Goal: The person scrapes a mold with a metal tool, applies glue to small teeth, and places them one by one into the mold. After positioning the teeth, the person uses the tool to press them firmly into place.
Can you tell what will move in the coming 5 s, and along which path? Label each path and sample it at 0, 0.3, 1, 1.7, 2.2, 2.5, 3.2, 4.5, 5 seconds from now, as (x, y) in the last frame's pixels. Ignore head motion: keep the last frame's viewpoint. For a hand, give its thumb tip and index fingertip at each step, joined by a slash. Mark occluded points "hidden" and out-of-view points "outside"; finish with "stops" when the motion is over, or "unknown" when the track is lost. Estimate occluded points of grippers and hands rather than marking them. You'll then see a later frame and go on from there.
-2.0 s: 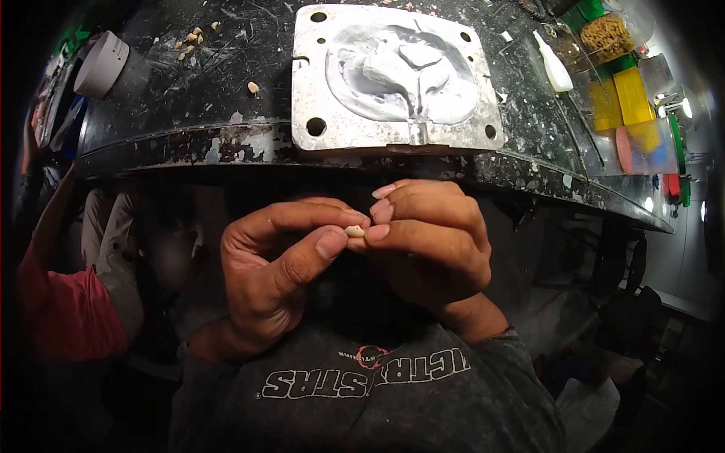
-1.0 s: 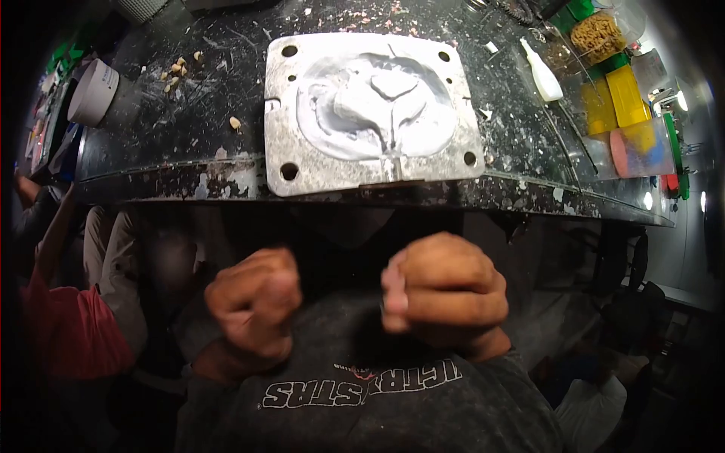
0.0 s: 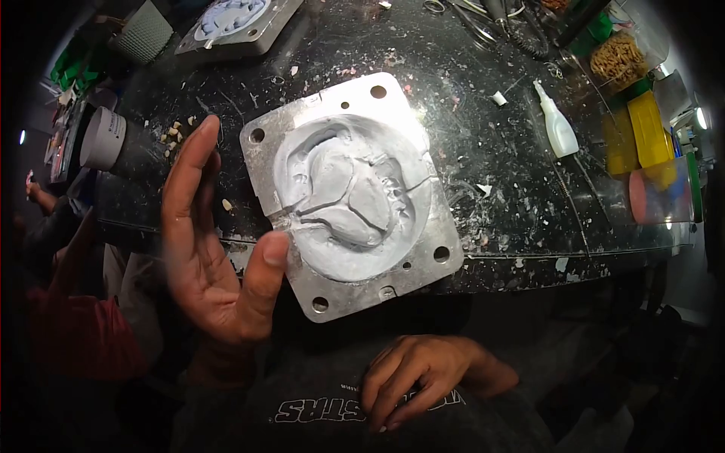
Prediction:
metal dental mold with pale plaster cavity: (351, 197) (350, 192) (338, 178) (348, 199) (361, 195) stops
small ivory artificial tooth: hidden hidden hidden hidden hidden hidden (350, 342) (537, 241) (514, 218)
left hand: (279, 236)/(198, 130) (354, 323)/(243, 105) (355, 328)/(250, 82) (360, 321)/(207, 111) (322, 402)/(215, 383) (322, 379)/(328, 360) (338, 350)/(341, 278) (327, 358)/(329, 313) (347, 350)/(215, 161)
right hand: (396, 423)/(381, 426) (402, 418)/(387, 419) (474, 384)/(462, 391) (461, 434)/(451, 434) (428, 425)/(421, 421) (385, 394)/(380, 385) (363, 345)/(362, 352) (546, 248)/(548, 236) (528, 214)/(522, 212)

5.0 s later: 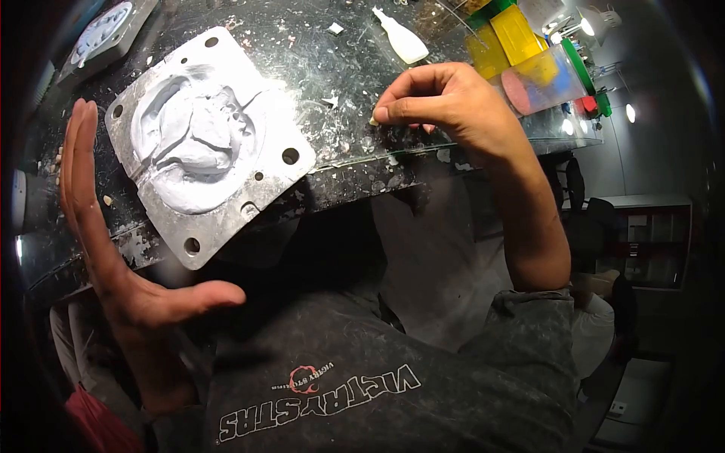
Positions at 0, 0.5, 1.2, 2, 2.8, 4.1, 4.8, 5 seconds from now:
small ivory artificial tooth: (374, 120) (375, 121) (385, 83) (167, 101) (164, 102) (164, 102) (148, 107) (150, 105)
left hand: (239, 292)/(82, 115) (242, 239)/(107, 103) (211, 249)/(104, 97) (203, 250)/(107, 101) (202, 250)/(109, 102) (216, 244)/(140, 92) (211, 237)/(132, 99) (204, 229)/(132, 109)
right hand: (384, 109)/(380, 113) (386, 106)/(381, 110) (391, 82)/(386, 80) (185, 85)/(158, 79) (178, 78)/(162, 65) (197, 88)/(159, 77) (151, 97)/(134, 97) (153, 91)/(137, 92)

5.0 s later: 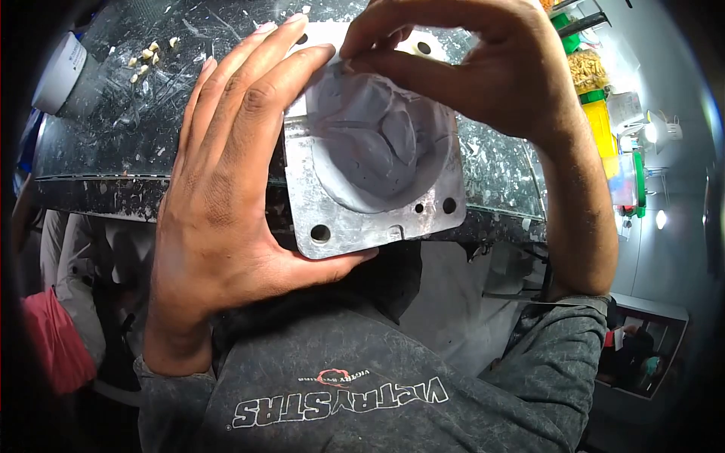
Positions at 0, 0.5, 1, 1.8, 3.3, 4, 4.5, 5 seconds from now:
small ivory artificial tooth: (344, 66) (347, 68) (360, 66) (366, 66) (365, 63) (359, 65) (356, 72) (344, 70)
left hand: (315, 213)/(323, 56) (301, 194)/(315, 75) (332, 240)/(338, 44) (339, 253)/(365, 59) unknown
right hand: (362, 56)/(346, 44) (369, 65)/(355, 44) (384, 59)/(364, 37) (405, 79)/(386, 50) (400, 92)/(377, 63) (401, 85)/(372, 60) (404, 102)/(380, 56) (403, 99)/(367, 57)

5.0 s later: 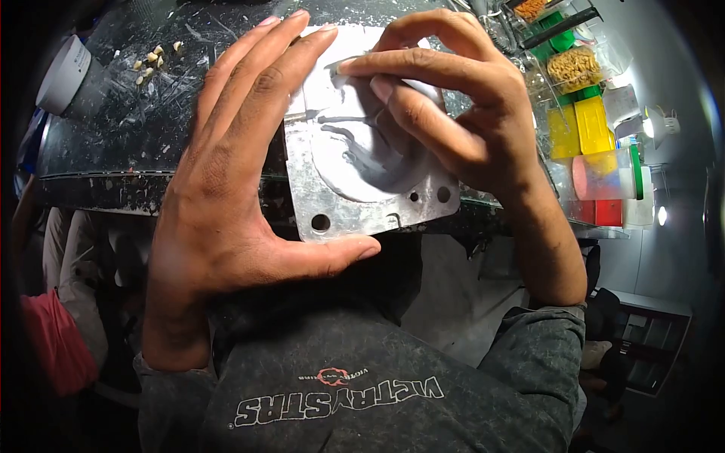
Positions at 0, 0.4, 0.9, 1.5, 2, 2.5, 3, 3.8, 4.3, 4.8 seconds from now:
metal dental mold with pale plaster cavity: (369, 127) (370, 127) (371, 128) (362, 120) (355, 115) (349, 120) (352, 119) (356, 117) (363, 116) (394, 100)
small ivory artificial tooth: (336, 69) (350, 65) (353, 62) (356, 60) (339, 56) (342, 58) (345, 60) (348, 58) stops
left hand: (325, 214)/(339, 39) (341, 230)/(349, 54) (328, 231)/(359, 67) (292, 233)/(299, 28) (298, 227)/(309, 35) (301, 229)/(310, 34) unknown
right hand: (393, 95)/(356, 56) (397, 84)/(367, 52) (393, 84)/(363, 62) (401, 45)/(391, 18) (374, 74)/(349, 57) (394, 77)/(361, 48) (375, 61)/(354, 21) (362, 53)/(352, 32) (527, 132)/(523, 108) (534, 184)/(534, 171)

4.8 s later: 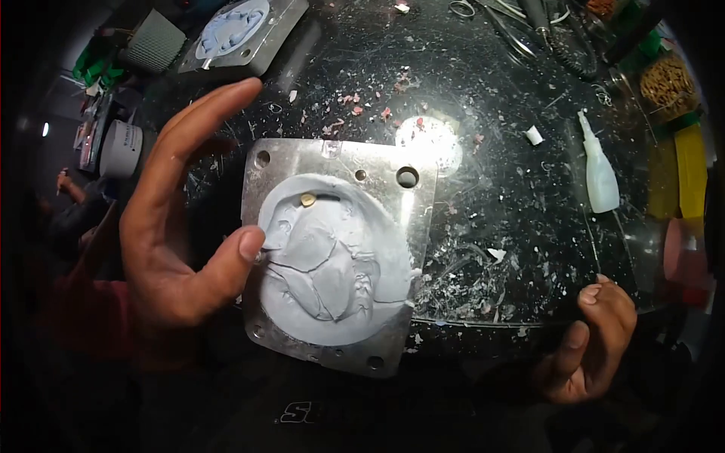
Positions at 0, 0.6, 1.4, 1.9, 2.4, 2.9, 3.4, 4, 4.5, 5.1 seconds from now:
small ivory artificial tooth: hidden hidden (226, 239) (226, 239) (226, 239) (239, 380) (261, 378) (264, 373) (265, 374) hidden
left hand: (255, 245)/(239, 92) (300, 223)/(314, 144) (218, 348)/(213, 328) (306, 311)/(299, 285) (208, 255)/(204, 232) (230, 393)/(220, 380) (254, 389)/(242, 380) (257, 382)/(245, 376) (263, 382)/(246, 381) (256, 401)/(250, 393)
right hand: (571, 324)/(583, 298) (560, 324)/(572, 280) (598, 274)/(619, 251) (564, 328)/(567, 336) (358, 420)/(394, 415) (267, 420)/(257, 391) (265, 395)/(258, 378) (267, 388)/(260, 375) (264, 391)/(263, 378) (264, 401)/(249, 400)

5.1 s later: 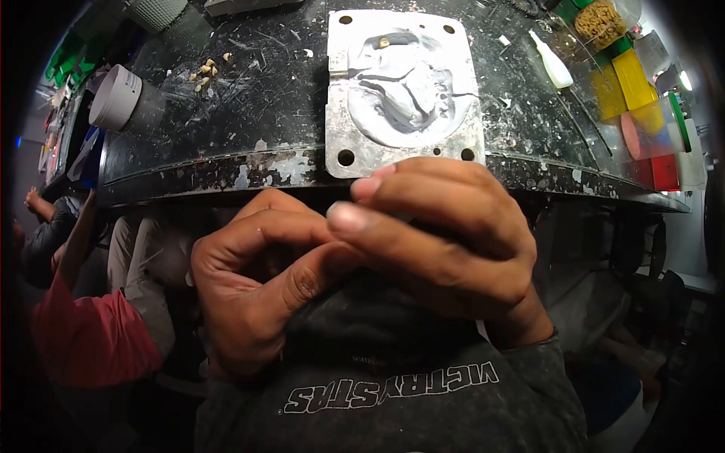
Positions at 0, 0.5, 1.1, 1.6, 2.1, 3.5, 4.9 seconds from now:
left hand: (350, 252)/(342, 239) (344, 242)/(351, 236) (356, 234)/(365, 208) (345, 223)/(361, 211) (352, 227)/(365, 209) (360, 242)/(372, 207) (363, 236)/(381, 225)
right hand: (364, 243)/(361, 216) (381, 240)/(356, 238) (397, 216)/(375, 223) (404, 253)/(420, 225) (395, 220)/(383, 217) (382, 223)/(381, 234) (394, 241)/(375, 227)

